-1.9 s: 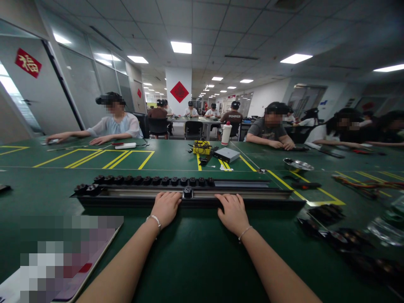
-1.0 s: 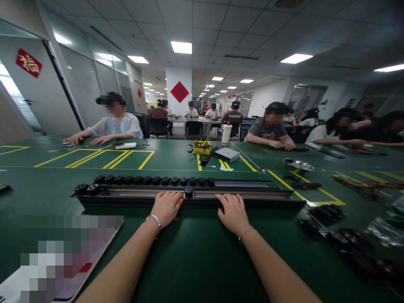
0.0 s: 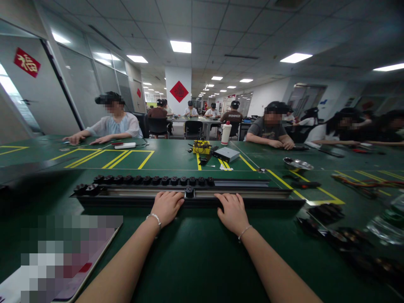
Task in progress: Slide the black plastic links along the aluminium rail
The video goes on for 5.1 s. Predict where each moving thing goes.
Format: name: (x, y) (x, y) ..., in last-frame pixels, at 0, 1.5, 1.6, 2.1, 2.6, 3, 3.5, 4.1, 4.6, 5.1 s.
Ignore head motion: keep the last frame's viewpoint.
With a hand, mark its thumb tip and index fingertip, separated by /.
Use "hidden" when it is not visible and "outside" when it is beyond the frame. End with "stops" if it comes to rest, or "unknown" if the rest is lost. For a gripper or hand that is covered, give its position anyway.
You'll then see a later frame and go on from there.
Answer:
black plastic slider link: (189, 193) (192, 192) (191, 192) (191, 192) (192, 192) (193, 193) (195, 193) stops
left hand: (183, 199)/(183, 199) (185, 199)/(184, 198) (184, 198)/(185, 199) (188, 200)/(185, 200) (189, 200)/(186, 198) (189, 200)/(186, 198) (189, 201)/(188, 197) (189, 201)/(189, 197) (189, 201)/(188, 195) (187, 203)/(191, 195)

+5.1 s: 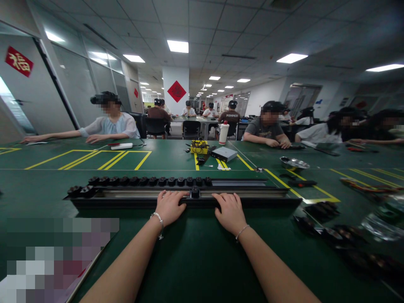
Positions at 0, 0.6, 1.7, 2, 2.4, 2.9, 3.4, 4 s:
left hand: (184, 203)/(188, 195) (184, 204)/(189, 195) (186, 206)/(192, 194) (188, 207)/(192, 193) (188, 206)/(192, 193) (189, 207)/(189, 190) (195, 205)/(190, 188) (197, 206)/(194, 188)

